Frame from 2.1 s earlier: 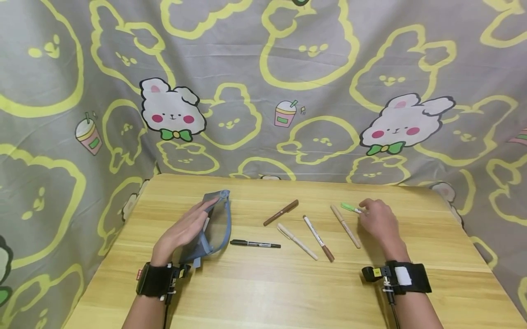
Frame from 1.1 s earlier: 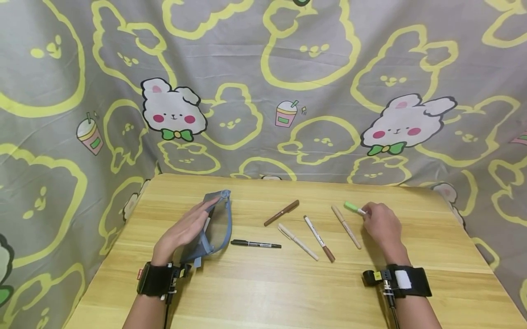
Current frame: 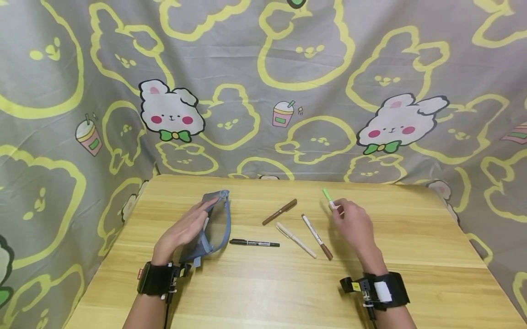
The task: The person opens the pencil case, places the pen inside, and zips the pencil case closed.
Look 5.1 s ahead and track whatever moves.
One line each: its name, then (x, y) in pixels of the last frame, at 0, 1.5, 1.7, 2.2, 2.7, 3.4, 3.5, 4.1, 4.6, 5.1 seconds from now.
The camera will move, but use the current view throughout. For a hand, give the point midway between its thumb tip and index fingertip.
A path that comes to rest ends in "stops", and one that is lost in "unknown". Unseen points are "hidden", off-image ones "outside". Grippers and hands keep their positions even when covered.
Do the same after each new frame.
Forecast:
white marker with green cap: (333, 206) (265, 216) (254, 218) (230, 219) (214, 215) (209, 221) stops
right hand: (341, 208) (270, 219) (260, 221) (237, 221) (223, 219) (238, 213) (244, 211) (286, 204) (329, 199) (346, 210)

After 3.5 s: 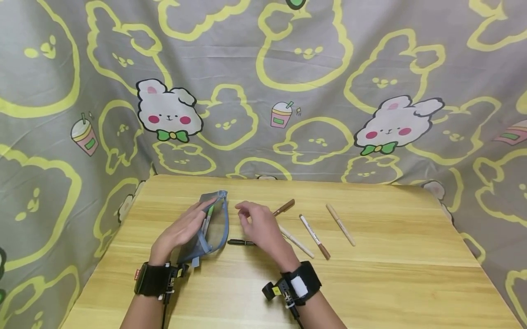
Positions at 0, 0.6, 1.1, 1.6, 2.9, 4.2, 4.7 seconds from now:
beige pen: (340, 225) (340, 225) (340, 225) (340, 225) (338, 222) (319, 208) (305, 213)
right hand: (243, 212) (284, 205) (327, 200) (344, 210) (346, 221) (325, 205) (311, 208)

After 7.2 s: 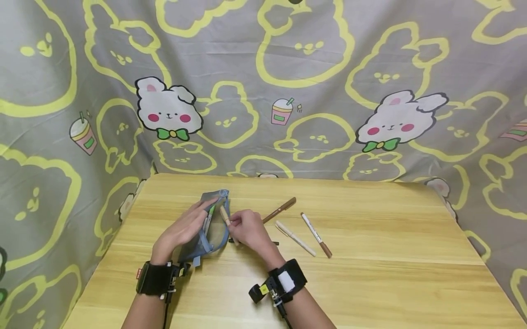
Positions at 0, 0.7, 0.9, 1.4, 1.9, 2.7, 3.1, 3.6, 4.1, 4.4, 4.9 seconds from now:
beige pen: (230, 226) (210, 224) hidden hidden hidden hidden hidden hidden hidden hidden hidden
white marker with brown cap: (316, 235) (316, 235) (316, 235) (316, 235) (316, 235) (316, 235) (316, 235) (314, 232) (314, 230) (315, 223) (299, 214)
right hand: (234, 224) (218, 220) (229, 216) (251, 215) (275, 213) (318, 215) (319, 227) (319, 231) (318, 230) (317, 222) (303, 212)

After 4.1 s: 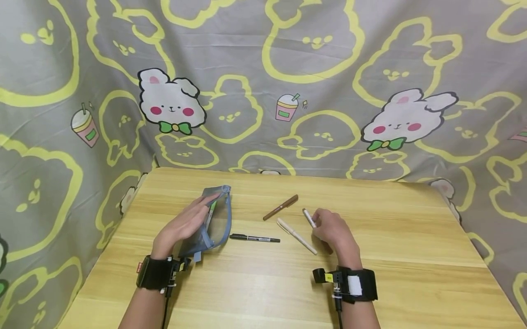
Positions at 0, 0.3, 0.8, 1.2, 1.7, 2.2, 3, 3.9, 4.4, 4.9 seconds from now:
white marker with brown cap: (316, 228) (317, 222) (302, 212) (285, 212) (263, 215) (247, 222) (228, 218) (212, 220) stops
right hand: (320, 229) (319, 220) (306, 210) (290, 212) (267, 215) (252, 221) (232, 219) (235, 217) (248, 229) (256, 238)

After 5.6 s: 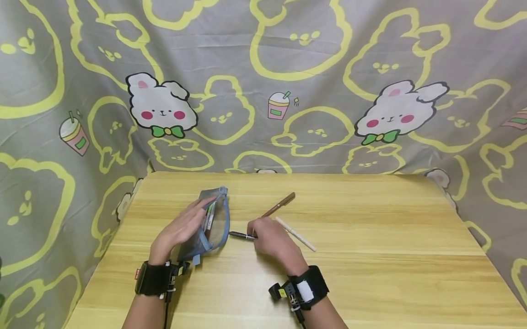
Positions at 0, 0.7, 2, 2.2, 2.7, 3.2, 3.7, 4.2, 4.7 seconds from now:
black marker: (252, 239) (254, 228) (239, 224) (235, 224) (223, 221) (210, 223) stops
right hand: (259, 239) (257, 228) (242, 222) (239, 222) (227, 221) (218, 218) (241, 222) (279, 215) (299, 226)

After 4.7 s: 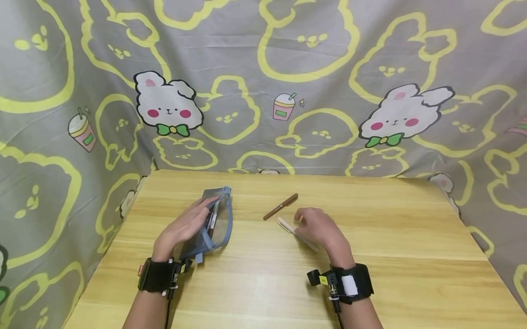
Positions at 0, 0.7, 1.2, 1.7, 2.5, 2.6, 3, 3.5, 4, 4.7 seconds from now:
white pen: (295, 234) (297, 232) (295, 229) (285, 224) (261, 222) (258, 223) (240, 223) (226, 222) (218, 222) (218, 222)
right hand: (302, 227) (303, 236) (300, 233) (288, 226) (265, 223) (262, 223) (246, 223) (231, 219) (232, 214) (256, 208)

